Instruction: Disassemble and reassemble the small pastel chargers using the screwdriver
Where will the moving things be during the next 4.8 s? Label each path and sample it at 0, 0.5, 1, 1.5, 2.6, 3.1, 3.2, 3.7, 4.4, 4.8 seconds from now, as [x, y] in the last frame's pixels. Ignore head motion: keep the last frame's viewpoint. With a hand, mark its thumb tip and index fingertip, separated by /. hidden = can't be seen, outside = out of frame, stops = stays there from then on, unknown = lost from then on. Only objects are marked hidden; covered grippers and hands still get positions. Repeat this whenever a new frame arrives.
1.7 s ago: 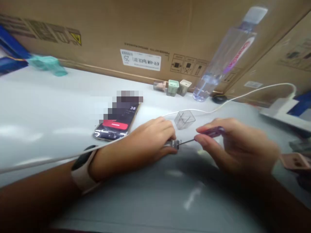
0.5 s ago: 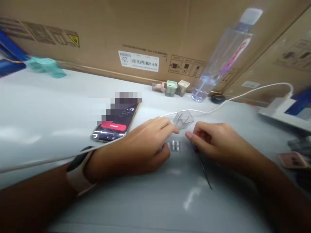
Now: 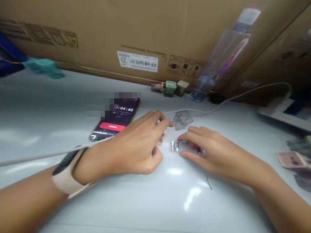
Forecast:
small clear insert with metal strips: [175, 146] [174, 142] [171, 140] [170, 139] [170, 140] [174, 136] stops
pink charger cap: [160, 139] [168, 133] stops
left hand: [154, 146]/[167, 137] [163, 141]/[176, 132] [165, 147]/[178, 140] [171, 146]/[177, 139] [168, 138]/[173, 140] [172, 140]/[176, 130] [171, 140]/[177, 126] [171, 139]/[179, 128] stops
right hand: [183, 152]/[178, 146] [183, 149]/[176, 142] [179, 146]/[172, 138] [180, 144]/[173, 140] [177, 144]/[176, 145] [181, 137]/[176, 137] [182, 136]/[176, 136] [182, 135]/[177, 135] stops

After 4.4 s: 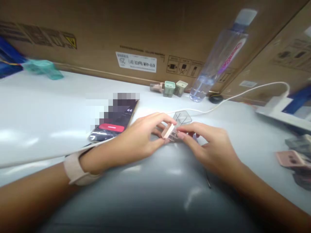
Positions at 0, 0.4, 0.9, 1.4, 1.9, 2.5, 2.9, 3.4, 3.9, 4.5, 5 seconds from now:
right hand: [181, 134]/[175, 135] [182, 133]/[177, 136] [181, 135]/[177, 138] [180, 135]/[177, 138] [179, 136]/[176, 138] [177, 136]/[181, 135] [177, 133]/[179, 130] [180, 134]/[182, 131] [184, 132]/[184, 134] [184, 135]/[184, 137] [184, 135]/[184, 138]

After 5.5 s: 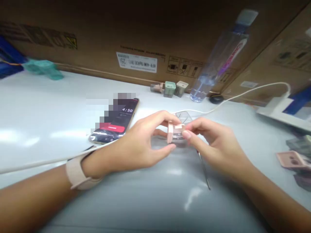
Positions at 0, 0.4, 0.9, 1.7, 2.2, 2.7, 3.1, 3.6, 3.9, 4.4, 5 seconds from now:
left hand: [175, 146]/[181, 128] [177, 141]/[182, 130] [177, 142]/[181, 131] [180, 143]/[181, 131] [181, 141]/[180, 132] [179, 138]/[180, 131] [176, 138]/[178, 134] [177, 143]/[181, 129] [179, 142]/[182, 129] [179, 143]/[181, 132] [180, 141]/[180, 133]
right hand: [183, 133]/[183, 135] [178, 133]/[183, 138] [179, 130]/[181, 133] [180, 134]/[178, 134] [180, 135]/[179, 132] [181, 133]/[180, 131] [179, 134]/[179, 132] [178, 135]/[179, 133] stops

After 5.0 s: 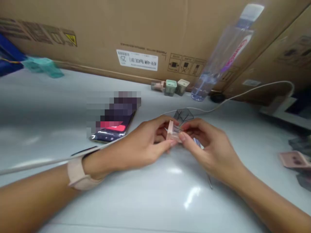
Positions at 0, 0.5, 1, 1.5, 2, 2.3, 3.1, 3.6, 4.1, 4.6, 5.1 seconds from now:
small clear insert with metal strips: [176, 133] [177, 133] [177, 134] [176, 134] [178, 130] [180, 135] [181, 134] [184, 147] [179, 146] [180, 137] [177, 133]
pink charger cap: [170, 130] [171, 131] [171, 131] [170, 131] [169, 127] [172, 133] [175, 130] [182, 139] [180, 137] [181, 134] [179, 131]
left hand: [181, 141]/[182, 133] [184, 142]/[181, 135] [182, 142]/[180, 136] [180, 144]/[179, 136] [178, 139]/[180, 125] [179, 140]/[185, 127] [179, 141]/[184, 118] [180, 145]/[189, 134] [181, 145]/[185, 133] [179, 142]/[180, 122] [182, 142]/[177, 123]
right hand: [178, 136]/[181, 132] [178, 136]/[181, 133] [178, 136]/[180, 134] [176, 138]/[179, 134] [184, 127]/[184, 127] [177, 132]/[178, 143] [176, 134]/[179, 145] [199, 121]/[189, 128] [189, 139]/[178, 129] [186, 130]/[183, 131] [185, 127]/[186, 123]

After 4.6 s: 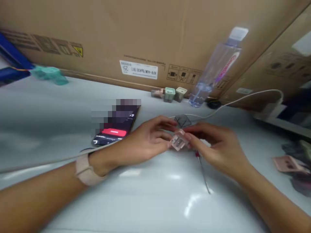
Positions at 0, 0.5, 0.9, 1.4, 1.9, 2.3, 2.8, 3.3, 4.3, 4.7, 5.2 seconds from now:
small clear insert with metal strips: [178, 142] [175, 137] [174, 134] [183, 120] hidden hidden hidden hidden hidden hidden hidden
pink charger cap: [179, 139] [177, 136] [181, 134] [190, 119] [186, 126] [185, 133] [182, 138] stops
clear gray charger shell: [182, 122] [182, 122] [182, 122] [182, 122] [179, 130] [177, 135] [174, 141] [172, 143] [171, 143] [171, 144] [174, 144]
left hand: [177, 146]/[178, 127] [180, 146]/[176, 128] [180, 139]/[172, 124] [173, 135]/[170, 123] [172, 140]/[171, 124] [173, 146]/[174, 125] [173, 149]/[177, 128] [176, 151]/[177, 134] stops
right hand: [184, 135]/[181, 136] [183, 132]/[183, 128] [182, 144]/[177, 123] [189, 126]/[187, 107] [183, 132]/[181, 119] [179, 138]/[181, 128] [175, 142]/[181, 134] [173, 147]/[178, 137] [176, 146]/[177, 135] [174, 146]/[178, 140] [180, 149]/[176, 138]

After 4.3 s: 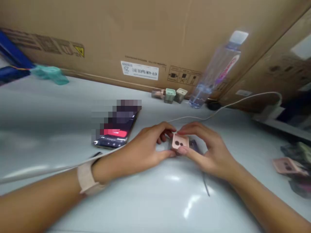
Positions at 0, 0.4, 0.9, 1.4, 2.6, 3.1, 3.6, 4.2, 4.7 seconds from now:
pink charger cap: [180, 142] [180, 143] [182, 142] [198, 98] [188, 98] stops
clear gray charger shell: [173, 145] [172, 146] [175, 146] [191, 103] [186, 104] stops
pink charger cap with insert: [286, 166] [286, 166] [286, 166] [286, 166] hidden [212, 137] [179, 144] [198, 132] [199, 134]
clear gray charger shell: hidden hidden hidden hidden hidden [197, 140] [171, 146] [167, 140] [168, 133]
left hand: [177, 153]/[177, 134] [179, 153]/[178, 136] [178, 152]/[178, 136] [171, 147]/[175, 134] [168, 139]/[176, 142] [181, 164]/[181, 128] [175, 156]/[178, 144] [167, 147]/[173, 136] [166, 140]/[172, 121]
right hand: [177, 148]/[178, 137] [176, 147]/[179, 142] [181, 151]/[177, 139] [192, 103]/[197, 96] unknown

